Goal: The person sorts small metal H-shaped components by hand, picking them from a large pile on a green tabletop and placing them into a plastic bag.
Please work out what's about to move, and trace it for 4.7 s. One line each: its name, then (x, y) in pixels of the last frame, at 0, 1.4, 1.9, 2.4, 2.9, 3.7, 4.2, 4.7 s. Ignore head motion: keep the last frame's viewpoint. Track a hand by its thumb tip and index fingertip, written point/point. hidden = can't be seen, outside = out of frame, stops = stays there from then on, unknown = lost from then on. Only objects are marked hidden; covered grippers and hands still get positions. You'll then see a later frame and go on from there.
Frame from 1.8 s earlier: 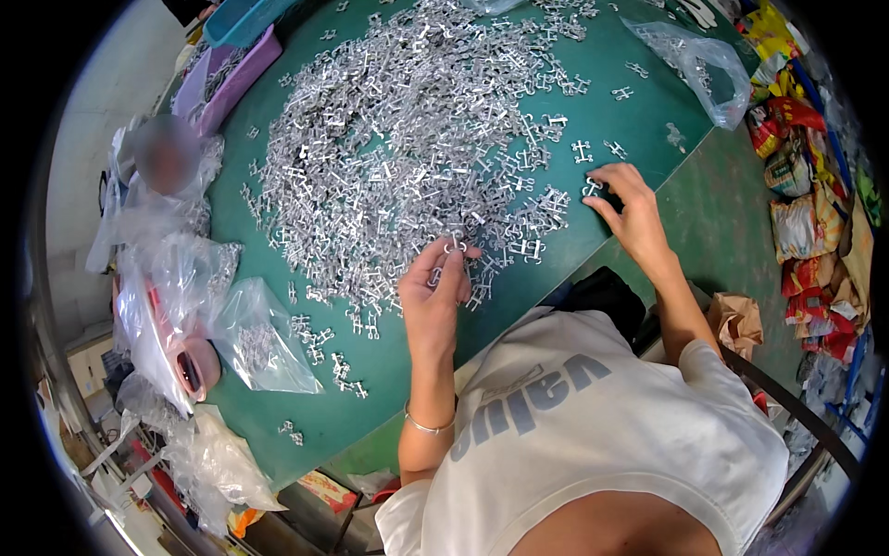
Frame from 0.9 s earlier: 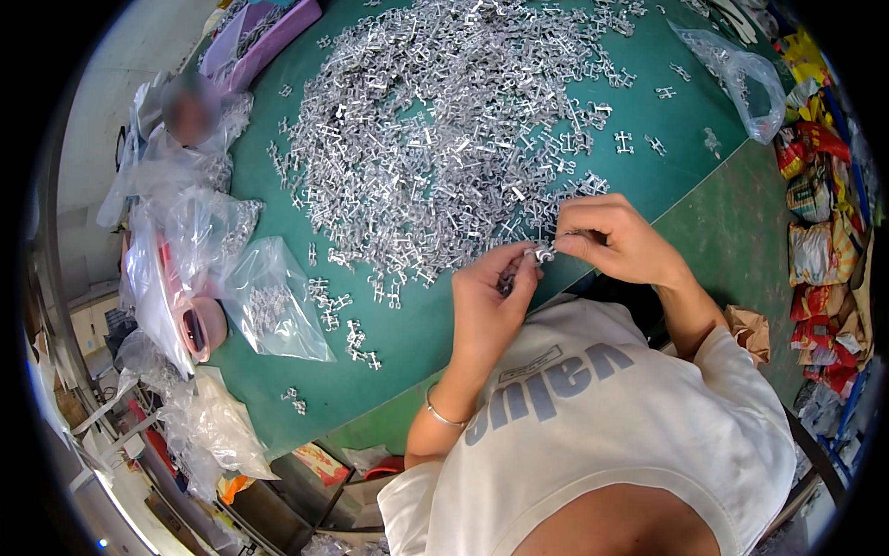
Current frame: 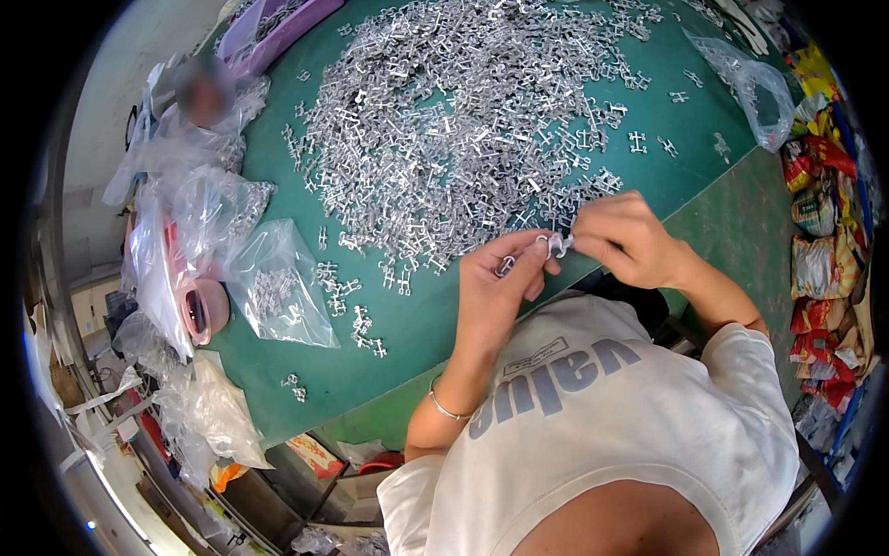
bunch of silver H-shaped metal clips: hidden (571, 210) (573, 253) hidden hidden hidden (568, 167) (547, 167)
left hand: (539, 247)/(552, 237) (465, 233)/(505, 199) (483, 240)/(510, 208) (495, 242)/(482, 202) (401, 235)/(383, 219) (482, 232)/(474, 218) (471, 207)/(451, 174) (453, 230)/(442, 220)
right hand: (574, 254)/(586, 243) (583, 179)/(567, 195) (546, 251)/(540, 239) (543, 223)/(546, 207) (553, 189)/(552, 163) (498, 222)/(489, 211) (567, 140)/(553, 139) (518, 170)/(514, 159)

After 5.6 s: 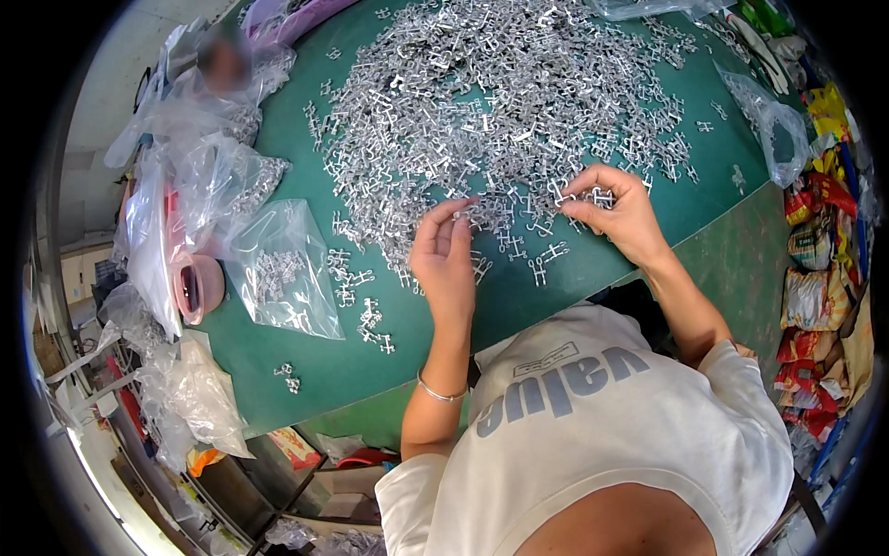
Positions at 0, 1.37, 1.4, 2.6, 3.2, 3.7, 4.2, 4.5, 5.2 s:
bunch of silver H-shaped metal clips: (597, 197) (581, 226) (584, 226) (581, 207) (574, 199) (645, 174) (693, 122) (712, 99) hidden
left hand: (466, 221)/(464, 201) (490, 218)/(487, 204) (491, 219)/(489, 204) (490, 222)/(473, 204) (541, 224)/(524, 198) (599, 193)/(582, 151) (493, 103)/(473, 70) (459, 39)/(438, 18) (437, 97)/(437, 65)
right hand: (566, 205)/(568, 198) (557, 202)/(553, 213) (558, 200)/(554, 213) (552, 197)/(547, 208) (549, 192)/(546, 193) (640, 133)/(630, 140) (716, 42)/(720, 48) (710, 70)/(701, 75) (748, 113)/(754, 110)

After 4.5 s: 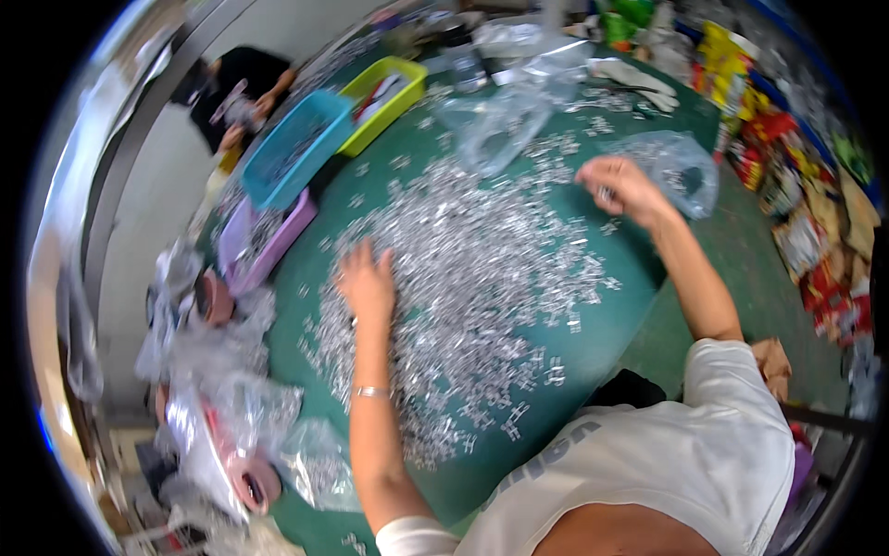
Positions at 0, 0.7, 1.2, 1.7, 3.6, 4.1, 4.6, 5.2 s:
small silver H-shaped metal clip: hidden hidden hidden hidden hidden hidden (455, 340) (465, 355)
left hand: (390, 253)/(368, 238) (392, 315)/(381, 291) (392, 305)/(368, 281) (387, 342)/(376, 321) unknown
right hand: (594, 167)/(589, 176) (644, 181)/(649, 172) (457, 313)/(437, 270) (466, 303)/(450, 262) (499, 376)/(470, 358) (440, 355)/(436, 341) (457, 344)/(447, 327) (471, 360)/(452, 341)

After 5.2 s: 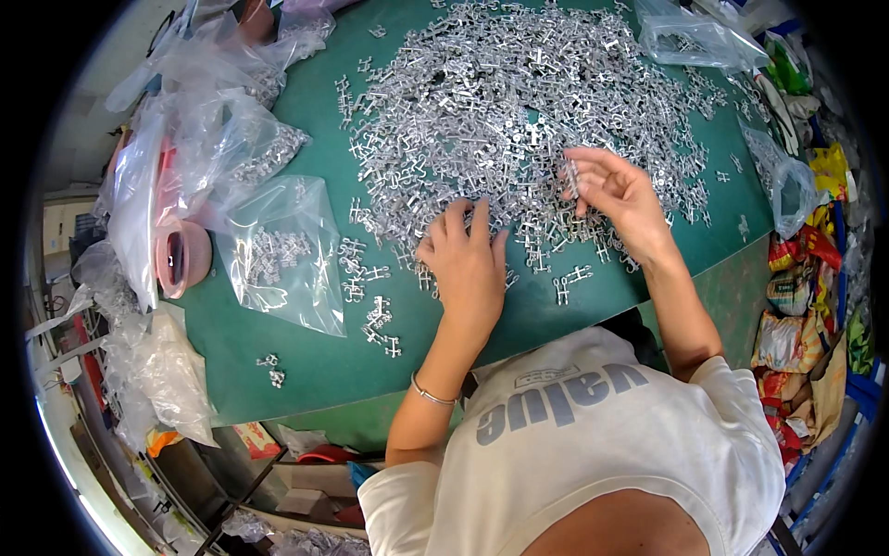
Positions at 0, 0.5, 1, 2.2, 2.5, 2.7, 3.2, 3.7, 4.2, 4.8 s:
small silver H-shaped metal clip: (571, 178) (677, 79) hidden hidden hidden hidden hidden hidden hidden hidden
tangled cluster of silver metal clips: hidden hidden hidden (507, 233) (499, 246) (504, 249) (507, 263) (514, 267) (514, 269) (523, 258)
left hand: (498, 234)/(484, 201) (486, 219)/(480, 200) (452, 226)/(444, 214) (473, 264)/(450, 230) (488, 268)/(475, 238) (483, 262)/(477, 238) (492, 268)/(488, 252) (500, 274)/(495, 260) stops
right hand: (578, 186)/(562, 156) (684, 81)/(680, 71) (530, 197)/(530, 174) (508, 245)/(489, 219) (503, 249)/(497, 235) (517, 245)/(510, 240) (525, 248)/(517, 249) (530, 246)/(529, 245) (533, 254)/(527, 252) (541, 255)/(536, 243)

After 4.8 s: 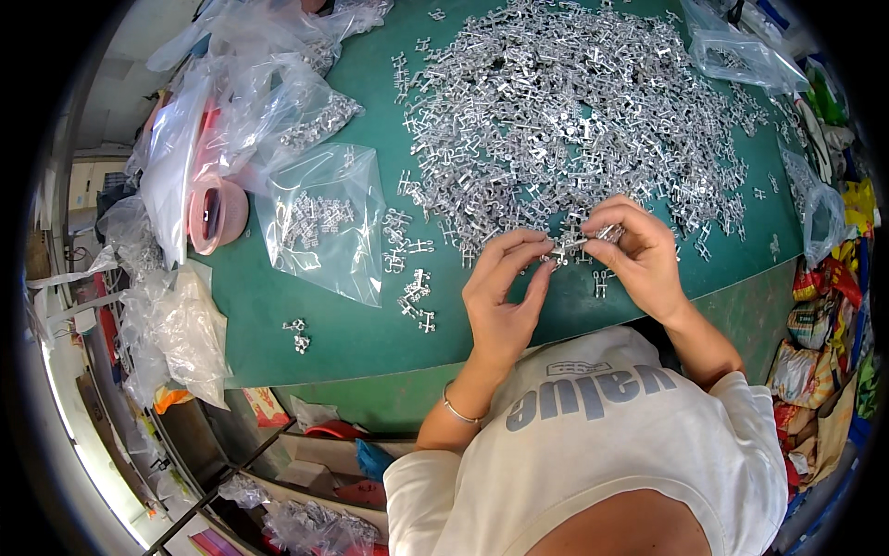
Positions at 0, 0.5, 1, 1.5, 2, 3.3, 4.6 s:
tangled cluster of silver metal clips: (569, 246) (567, 255) (561, 256) (567, 249) (577, 254) (576, 267) (574, 275)
left hand: (545, 266)/(547, 243) (551, 269)/(545, 246) (544, 250)/(543, 237) (549, 246)/(548, 232) (553, 252)/(555, 232) (557, 278)/(556, 268) (561, 297)/(571, 290)
right hand: (587, 245)/(584, 233) (586, 251)/(585, 244) (586, 257)/(589, 252) (591, 254)/(595, 251) (588, 248)/(593, 253) (591, 270)/(582, 261) (580, 254)/(597, 276)

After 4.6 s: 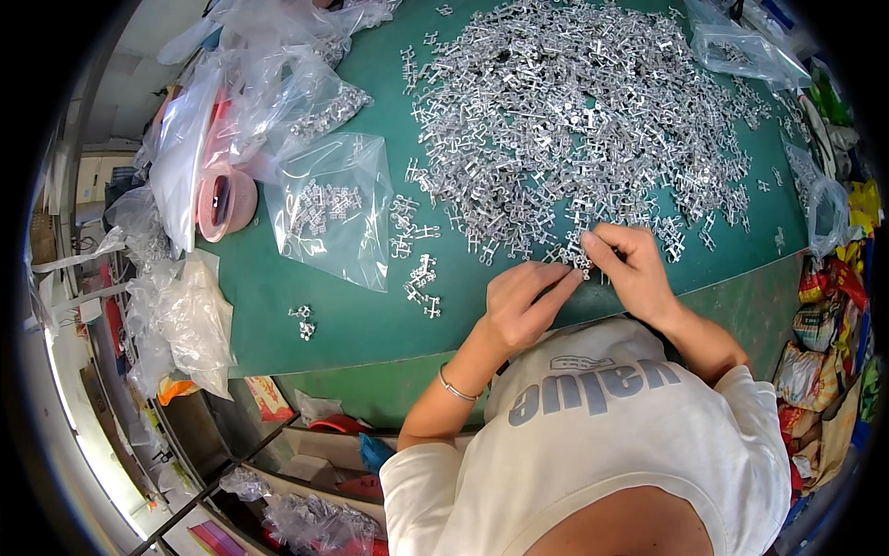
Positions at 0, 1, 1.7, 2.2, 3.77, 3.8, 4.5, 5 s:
tangled cluster of silver metal clips: (579, 259) (575, 245) (573, 247) (573, 244) (567, 238) (567, 240) (607, 203) hidden
left hand: (566, 281)/(576, 273) (548, 270)/(560, 256) (554, 253)/(559, 241) (551, 252)/(557, 245) (544, 242)/(545, 237) (543, 242)/(543, 237) (467, 244)/(457, 224) (507, 219)/(506, 186)
right hand: (584, 237)/(602, 261) (586, 249)/(588, 267) (586, 247)/(588, 255) (587, 241)/(587, 260) (576, 236)/(595, 251) (578, 234)/(596, 249) (598, 184)/(578, 193) (571, 222)/(569, 216)

